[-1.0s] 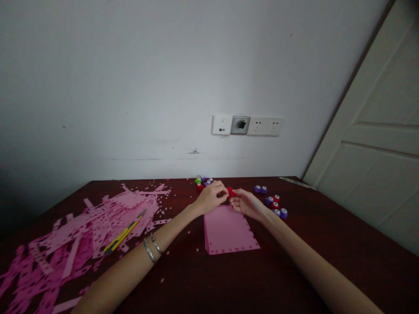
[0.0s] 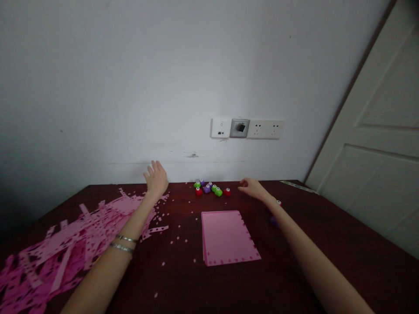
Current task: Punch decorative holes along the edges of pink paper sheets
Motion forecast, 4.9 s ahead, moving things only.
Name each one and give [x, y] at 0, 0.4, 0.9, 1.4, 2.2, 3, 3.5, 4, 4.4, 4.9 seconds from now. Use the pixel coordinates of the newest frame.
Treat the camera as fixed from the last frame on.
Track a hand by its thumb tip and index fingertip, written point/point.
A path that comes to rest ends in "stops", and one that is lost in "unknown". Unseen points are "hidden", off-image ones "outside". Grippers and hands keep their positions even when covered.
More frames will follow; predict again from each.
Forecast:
purple craft punch: [258, 194] [258, 194] [256, 188] [230, 174] [210, 190] [211, 191] [211, 191] hidden hidden hidden
purple craft punch: [265, 194] [265, 194] [264, 192] [256, 177] [234, 189] stops
purple craft punch: [270, 206] [270, 206] [270, 206] [270, 206] [270, 206] [272, 204] [247, 183] [210, 196] [205, 189] hidden
red craft punch: [278, 204] [278, 204] [278, 204] [278, 204] [278, 204] [279, 203] [266, 186] [236, 196] [228, 193] [227, 192]
left hand: [162, 177]/[161, 164] [250, 195]/[245, 189] [261, 188]/[258, 190] [227, 171]/[233, 177] [211, 195]/[210, 191] [273, 210]/[270, 207] [243, 181]/[248, 185] [212, 200]/[207, 202] [206, 194]/[206, 191] [222, 191]/[224, 191]
right hand: [240, 189]/[240, 187] [267, 195]/[260, 186] [263, 193]/[259, 187] [258, 178]/[252, 171] [235, 191]/[233, 183] [284, 210]/[278, 204] [269, 190]/[263, 193] [239, 196]/[238, 201] [232, 191]/[229, 199] [229, 190]/[227, 198]

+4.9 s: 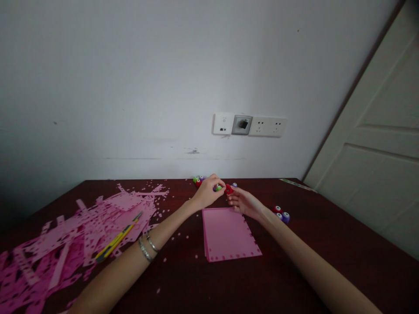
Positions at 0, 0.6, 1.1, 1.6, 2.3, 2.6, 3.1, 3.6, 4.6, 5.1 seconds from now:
purple craft punch: [279, 215] [279, 215] [279, 215] [279, 215] [279, 215] [279, 215] [279, 215] [279, 215] [277, 217] [261, 194]
purple craft punch: [285, 217] [285, 217] [285, 217] [285, 217] [285, 217] [285, 217] [285, 217] [285, 217] [285, 217] [280, 205]
left hand: [224, 188]/[225, 188] [224, 193]/[226, 195] [213, 184]/[214, 185] [221, 189]/[224, 191] [222, 192]/[223, 198] [221, 192]/[222, 194] [181, 166]/[178, 169] [138, 168]/[134, 170] [286, 227]/[270, 213] [260, 196]/[263, 202]
right hand: [231, 188]/[229, 195] [228, 190]/[227, 196] [229, 189]/[229, 196] [228, 188]/[227, 195] [225, 190]/[225, 196] [225, 189]/[225, 196] [228, 192]/[231, 199] [228, 196]/[233, 196] [285, 219]/[285, 217] [286, 207]/[278, 210]

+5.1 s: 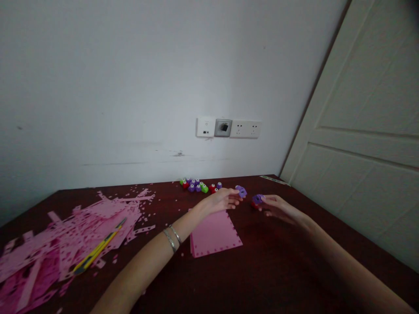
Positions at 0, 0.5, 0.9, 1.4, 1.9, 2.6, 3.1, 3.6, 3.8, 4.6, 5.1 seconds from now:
yellow utility knife: [98, 249] [98, 249] [98, 249] [98, 249] [98, 249] [98, 249] [98, 249] [86, 255] [79, 233] [219, 216] [244, 230]
purple craft punch: [241, 191] [208, 198] [192, 192] [194, 191] stops
purple craft punch: [257, 199] [224, 200] [211, 193] [212, 188] stops
red craft punch: [255, 204] [255, 204] [255, 204] [254, 202] [253, 201] [223, 194] [218, 189] stops
left hand: [239, 193]/[242, 198] [205, 203]/[204, 205] [193, 197]/[188, 199] [202, 190]/[199, 187] [231, 198]/[229, 201] [173, 196]/[176, 199] unknown
right hand: [261, 200]/[255, 203] [223, 203]/[224, 207] [209, 195]/[215, 196] [223, 187]/[227, 187] [252, 205]/[249, 198] [221, 198]/[221, 187] [216, 190]/[219, 185] [242, 195]/[238, 192] [251, 204]/[248, 200] [215, 209]/[212, 215] [243, 252]/[248, 242]

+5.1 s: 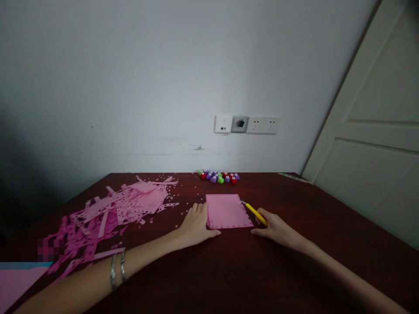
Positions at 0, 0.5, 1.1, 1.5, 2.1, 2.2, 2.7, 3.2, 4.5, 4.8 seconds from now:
light pink paper sheet with punched edges: [227, 211] [226, 210] [224, 207] [226, 207] [226, 203] [227, 214] [231, 249] [234, 264] stops
yellow utility knife: [255, 213] [248, 209] [244, 208] [252, 199] [256, 201] [259, 206] [260, 231] [274, 237] hidden [252, 236]
left hand: [218, 234]/[210, 205] [216, 226]/[211, 204] [211, 221]/[212, 219] [211, 221]/[212, 221] [211, 214]/[213, 215] [211, 230]/[216, 232] [226, 254]/[233, 244] [241, 274]/[242, 247] [242, 272]/[244, 232] [241, 274]/[244, 234]
right hand: [253, 230]/[258, 223] [247, 222]/[250, 217] [243, 221]/[248, 217] [246, 210]/[253, 211] [247, 208]/[254, 211] [249, 212]/[256, 218] [251, 249]/[256, 245] [273, 242]/[268, 239] unknown

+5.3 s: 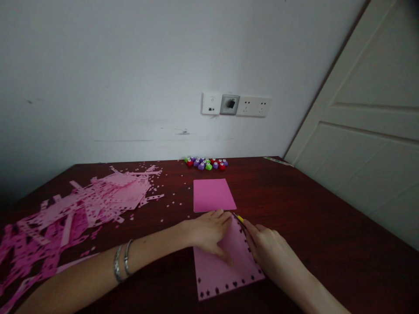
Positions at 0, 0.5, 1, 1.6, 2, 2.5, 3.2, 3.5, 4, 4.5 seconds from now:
yellow utility knife: [241, 220] [241, 218] [240, 219] [238, 219] [238, 221] [240, 226] [244, 233] [247, 238] [248, 239] [253, 251]
right hand: [253, 234]/[241, 222] [252, 230]/[242, 221] [252, 232]/[241, 222] [252, 236]/[242, 224] [255, 242]/[242, 226] [258, 249]/[243, 229] [267, 263]/[248, 240] [270, 269]/[249, 245] [270, 267]/[250, 245] [279, 289]/[255, 260]

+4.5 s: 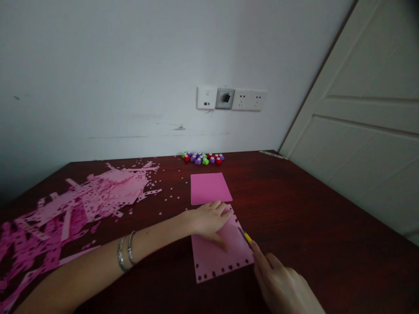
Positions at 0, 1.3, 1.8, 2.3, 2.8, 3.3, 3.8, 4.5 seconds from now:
light pink paper sheet with punched edges: [220, 242] [220, 242] [220, 242] [218, 248] [215, 249] [221, 245] stops
yellow utility knife: [247, 238] hidden hidden [283, 261] [267, 235] [248, 221] [243, 217] [241, 216]
left hand: [229, 251]/[234, 213] [230, 252]/[233, 212] [228, 252]/[234, 212] [227, 233]/[210, 210] [222, 263]/[229, 242] [224, 248]/[228, 225] [226, 255]/[231, 215] [227, 254]/[233, 211]

